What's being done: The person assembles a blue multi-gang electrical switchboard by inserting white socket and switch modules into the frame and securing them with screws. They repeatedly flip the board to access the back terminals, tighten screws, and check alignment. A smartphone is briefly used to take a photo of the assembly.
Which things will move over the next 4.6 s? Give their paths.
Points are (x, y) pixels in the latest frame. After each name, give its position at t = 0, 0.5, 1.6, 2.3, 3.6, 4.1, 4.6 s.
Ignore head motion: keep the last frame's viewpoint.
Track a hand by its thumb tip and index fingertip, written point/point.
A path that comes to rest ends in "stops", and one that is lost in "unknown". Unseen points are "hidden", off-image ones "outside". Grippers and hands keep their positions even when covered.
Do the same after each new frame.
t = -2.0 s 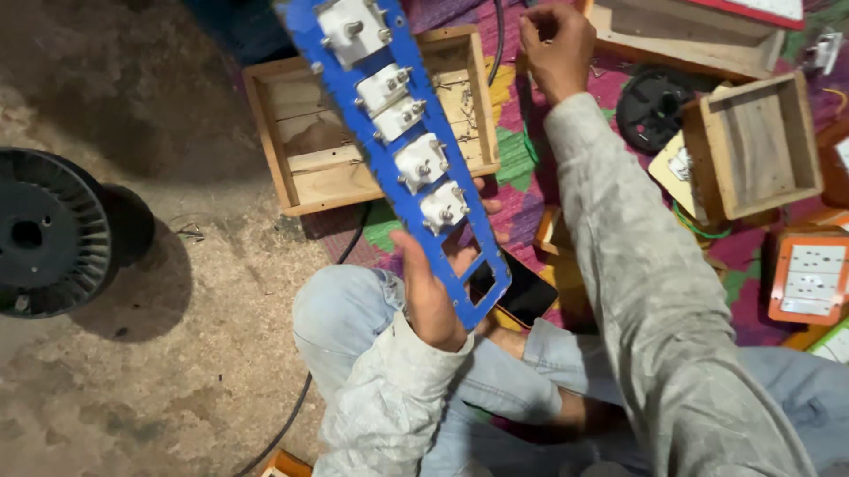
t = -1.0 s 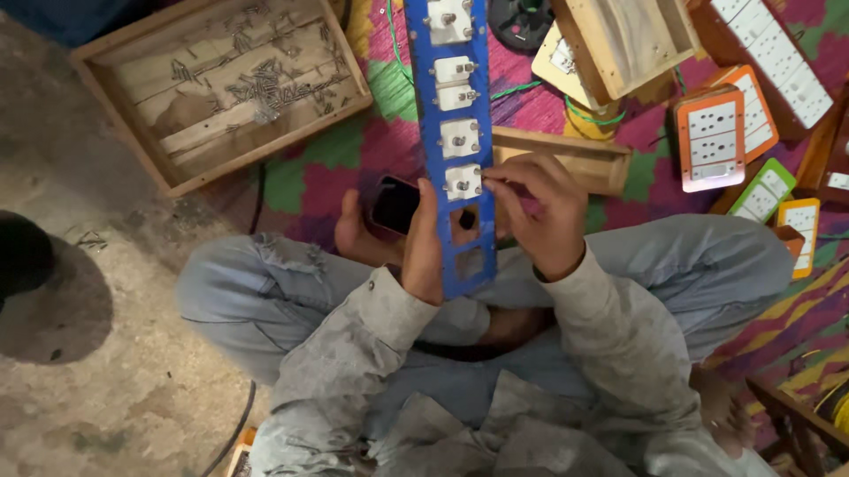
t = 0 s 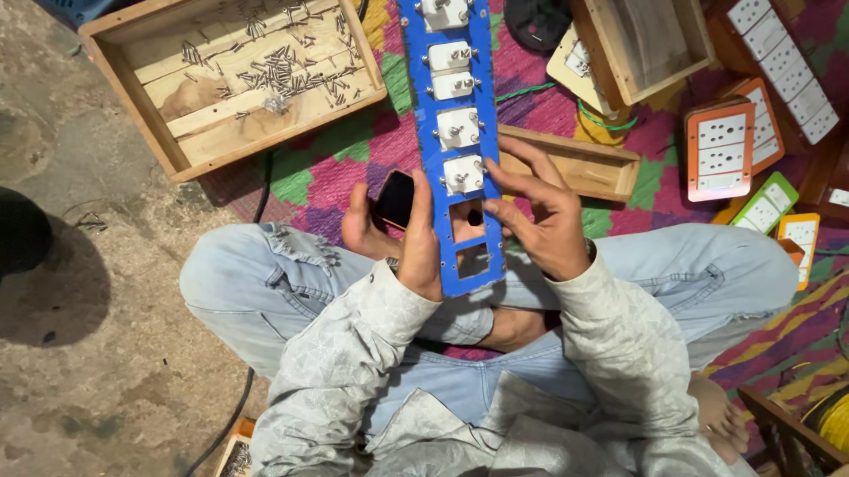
blue switchboard panel: (455, 95) (455, 92) (462, 96) (564, 144) (270, 218) (284, 184) (267, 188)
left hand: (422, 174)/(470, 166) (421, 177)/(475, 172) (442, 189)/(462, 161) (472, 208)/(442, 149) (344, 195)/(321, 183) (342, 167)/(333, 160) (320, 168)/(296, 154)
right hand: (489, 207)/(491, 179) (486, 206)/(494, 186) (518, 200)/(521, 153) (582, 159)/(570, 120) unknown

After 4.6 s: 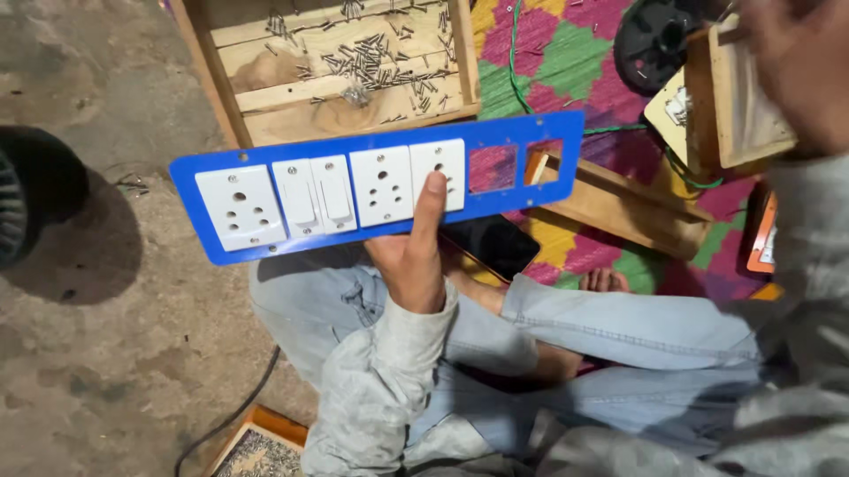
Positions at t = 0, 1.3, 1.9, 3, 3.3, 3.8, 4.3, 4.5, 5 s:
blue switchboard panel: (371, 186) (353, 220) (350, 219) (350, 218) (351, 218) (366, 217) (369, 217) (364, 221) (360, 225)
left hand: (439, 176)/(409, 152) (429, 201)/(421, 186) (428, 208)/(414, 186) (426, 203)/(416, 188) (428, 204)/(416, 189) (442, 211)/(420, 188) (440, 213)/(419, 187) (435, 217)/(411, 189) (432, 218)/(413, 191)
right hand: (714, 54)/(749, 16) (522, 288)/(525, 221) (524, 298)/(523, 223) (522, 295)/(514, 221) (520, 296)/(513, 220) (507, 297)/(512, 221) (498, 282)/(525, 212) (497, 280)/(530, 212) (505, 287)/(526, 214)

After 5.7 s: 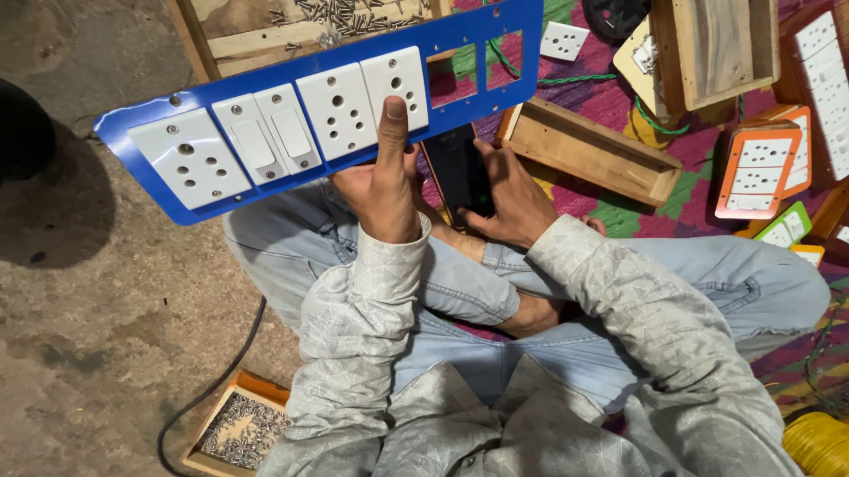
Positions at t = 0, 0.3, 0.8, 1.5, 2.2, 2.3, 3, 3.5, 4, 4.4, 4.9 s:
blue switchboard panel: (325, 115) (326, 117) (325, 120) (326, 120) (317, 124) (308, 130) (256, 269) (288, 213) (302, 201) (330, 173) (361, 145)
black smartphone in orange case: (458, 172) (458, 173) (456, 175) (455, 174) (459, 172) (462, 171) (428, 196) (443, 194) (455, 174) (452, 192) (452, 192)
left hand: (394, 102)/(379, 92) (393, 105)/(381, 94) (391, 108)/(377, 98) (392, 109)/(369, 91) (389, 106)/(378, 95) (388, 113)/(382, 113) (324, 250)/(314, 250) (376, 204)/(356, 198) (398, 177)/(378, 166) (401, 168)/(384, 151) (413, 156)/(405, 130)
right hand: (463, 215)/(480, 140) (462, 216)/(480, 141) (460, 218)/(478, 142) (460, 218)/(477, 144) (463, 212)/(477, 137) (460, 210)/(474, 135) (412, 238)/(406, 207) (440, 225)/(458, 166) (465, 190)/(483, 158) (522, 172)/(525, 160) (554, 191)/(551, 170)

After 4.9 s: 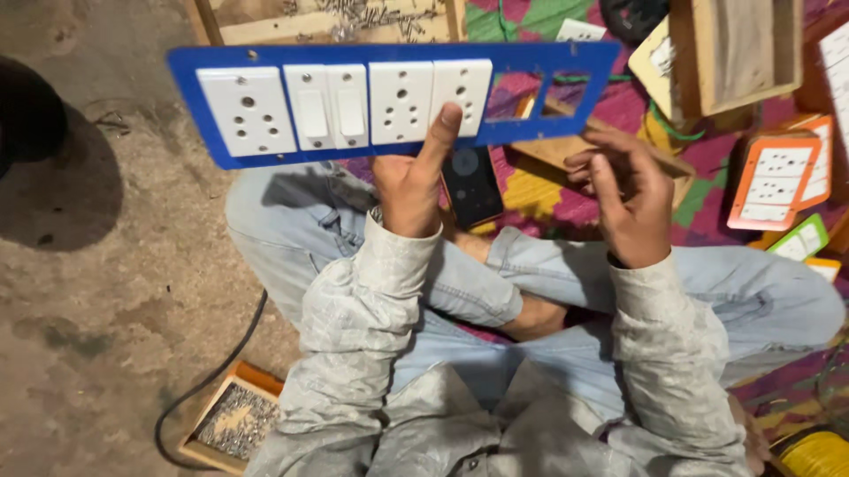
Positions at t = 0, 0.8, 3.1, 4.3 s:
blue switchboard panel: (394, 103) (400, 70) (352, 122) (319, 169)
black smartphone in orange case: (470, 180) (470, 180) (470, 180) (527, 171)
left hand: (450, 113)/(440, 89) (438, 85)/(435, 71) (427, 68)/(381, 39) (399, 85)/(318, 52)
right hand: (598, 156)/(593, 135) (602, 32)/(575, 19) (550, 27)/outside (506, 216)/(550, 154)

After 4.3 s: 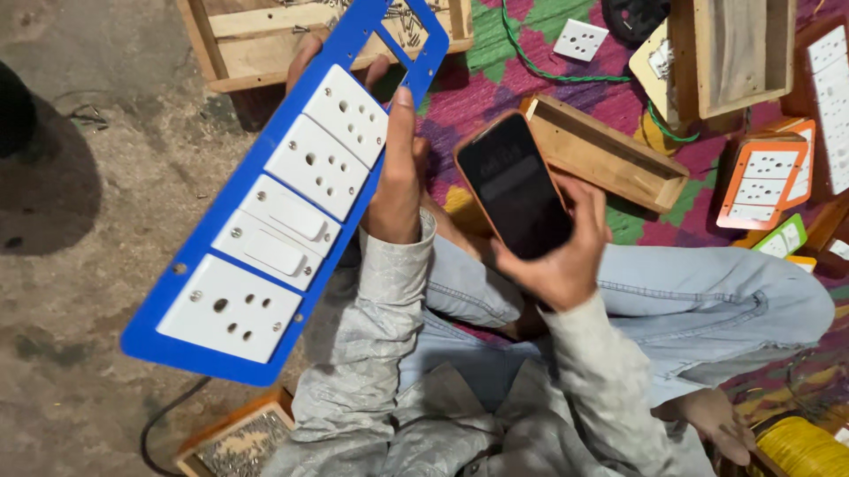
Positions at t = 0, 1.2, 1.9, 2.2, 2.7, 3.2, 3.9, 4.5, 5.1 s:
blue switchboard panel: (305, 186) (307, 183) (372, 161) (385, 143) (401, 104) (396, 117) (428, 146) (438, 162) (364, 137)
black smartphone in orange case: (515, 186) (503, 168) (485, 193) stops
white switch module: hidden hidden hidden hidden hidden hidden (567, 138) (545, 144) (466, 82)
left hand: (403, 99)/(312, 53) (442, 110)/(444, 96) (499, 135)/(452, 56) (500, 119)/(463, 36) (485, 74)/(456, 6) (504, 99)/(487, 40) (531, 169)/(529, 146) (541, 173)/(524, 95) (482, 123)/(429, 40)
right hand: (500, 241)/(552, 182) (500, 217)/(535, 158) (588, 63)/(599, 46) unknown

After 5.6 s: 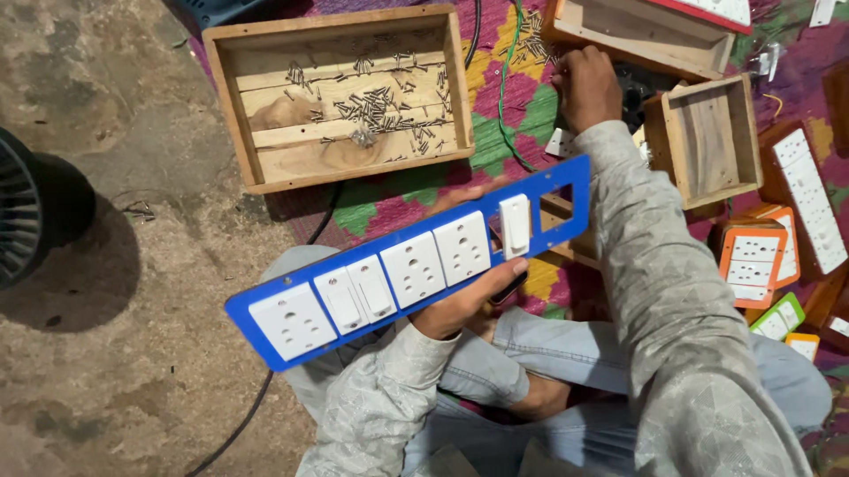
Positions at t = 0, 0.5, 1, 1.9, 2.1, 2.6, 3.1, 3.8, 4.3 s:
blue switchboard panel: (411, 268) (430, 266) (430, 288) (446, 307) (453, 306) (480, 329) (472, 291) (618, 305) (446, 210)
white switch module: (515, 225) (509, 260) (525, 274) (543, 285) (546, 281) (566, 298) (563, 283) (679, 325) (438, 114)
small metal screw: hidden (651, 93) (557, 274) (552, 283) hidden hidden hidden hidden hidden
left hand: (522, 267)/(478, 190) (524, 300)/(494, 208) (533, 303)/(512, 230) (546, 306)/(532, 253) (548, 301)/(554, 263) (557, 348)/(576, 285) (563, 319)/(565, 299) (613, 349)/(703, 312) (446, 192)/(442, 116)
right hand: (555, 80)/(562, 72) (657, 107)/(662, 98) (577, 285)/(583, 277) (562, 289)/(571, 279) (567, 286)/(575, 252) (575, 283)/(582, 253) (619, 263)/(633, 247) (719, 289)/(732, 285) (780, 177)/(739, 165)

